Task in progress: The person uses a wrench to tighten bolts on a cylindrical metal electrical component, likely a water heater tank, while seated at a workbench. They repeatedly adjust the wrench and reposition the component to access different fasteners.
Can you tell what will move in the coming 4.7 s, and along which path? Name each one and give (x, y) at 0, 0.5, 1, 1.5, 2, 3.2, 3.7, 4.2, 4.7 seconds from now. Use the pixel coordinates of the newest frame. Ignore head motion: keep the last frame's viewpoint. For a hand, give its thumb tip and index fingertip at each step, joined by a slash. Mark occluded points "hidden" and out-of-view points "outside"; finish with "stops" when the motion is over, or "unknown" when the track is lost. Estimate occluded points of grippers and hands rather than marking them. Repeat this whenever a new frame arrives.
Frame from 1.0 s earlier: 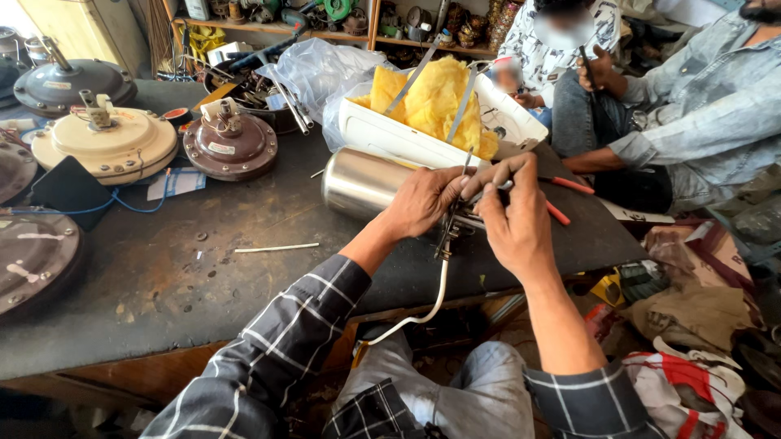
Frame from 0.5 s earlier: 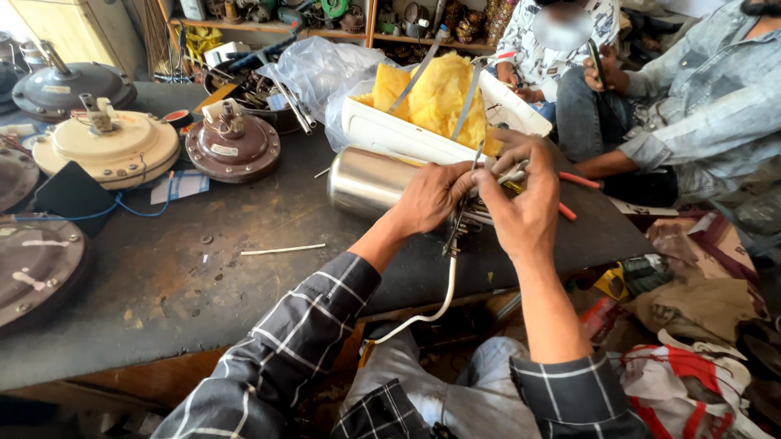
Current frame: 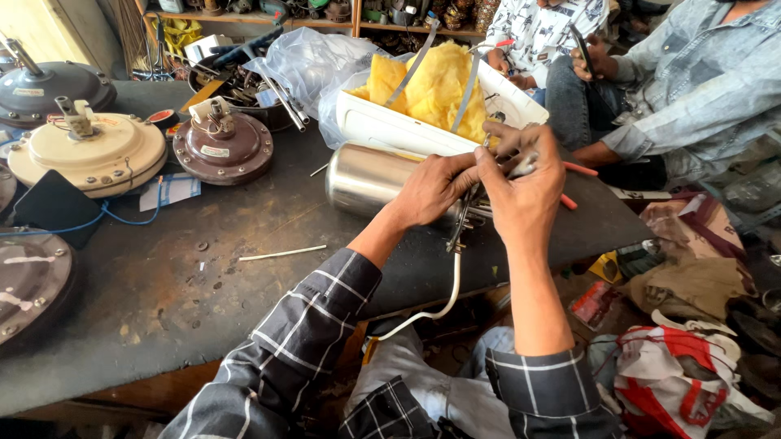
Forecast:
stainless steel cylindrical tank with white cord: (393, 185) (390, 186) (391, 178) (395, 181) (393, 189) (401, 215) (396, 208) (391, 200) (395, 198)
bright silver open-end wrench: (512, 171) (509, 180) (507, 169) (509, 196) (498, 220) (535, 197) (533, 193) (524, 197) (527, 215)
dark steel wrench: (483, 154) (484, 154) (483, 145) (476, 145) (491, 167) (493, 143) (487, 140) (479, 140) (485, 146)
left hand: (484, 169)/(491, 162) (485, 174)/(484, 168) (486, 164)/(494, 159) (481, 150)/(485, 154) (492, 175)/(491, 161) (492, 149)/(479, 153) (487, 145)/(473, 151) (483, 145)/(471, 148) (484, 153)/(479, 167)
right hand: (480, 150)/(508, 148) (470, 151)/(487, 131) (482, 151)/(503, 145) (509, 188)/(497, 189) (484, 216)/(504, 203) (523, 196)/(532, 199) (520, 188)/(533, 182) (507, 197)/(539, 186) (511, 211)/(536, 212)

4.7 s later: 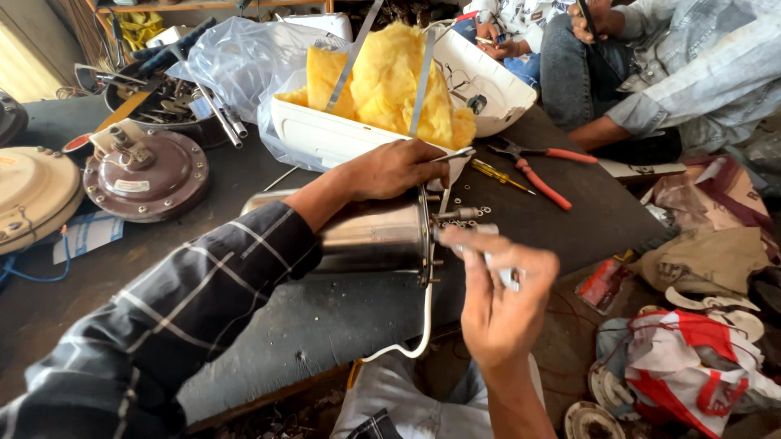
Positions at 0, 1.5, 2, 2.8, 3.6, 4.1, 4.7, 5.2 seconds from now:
stainless steel cylindrical tank with white cord: (339, 232) (337, 239) (338, 252) (344, 251) (340, 253) (337, 241) (343, 227) (342, 219)
bright silver open-end wrench: (491, 262) (482, 250) (494, 224) (490, 250) (481, 170) (480, 182) (472, 193) (438, 275)
dark steel wrench: (444, 159) (353, 180) (400, 220) (421, 182) (420, 187) (426, 185) (414, 185) (405, 171)
left hand: (443, 168)/(440, 183) (375, 169)/(376, 157) (424, 204)/(420, 184) (448, 178)/(428, 154) (436, 170)/(438, 149) (435, 169)/(437, 141) (425, 165)/(428, 128) (422, 143)/(445, 125)
right hand: (471, 256)/(500, 260) (490, 249)/(500, 254) (489, 212)/(507, 209) (480, 238)/(495, 235) (476, 151)/(487, 142) (466, 175)/(491, 154) (453, 191)/(477, 173) (425, 324)/(424, 324)

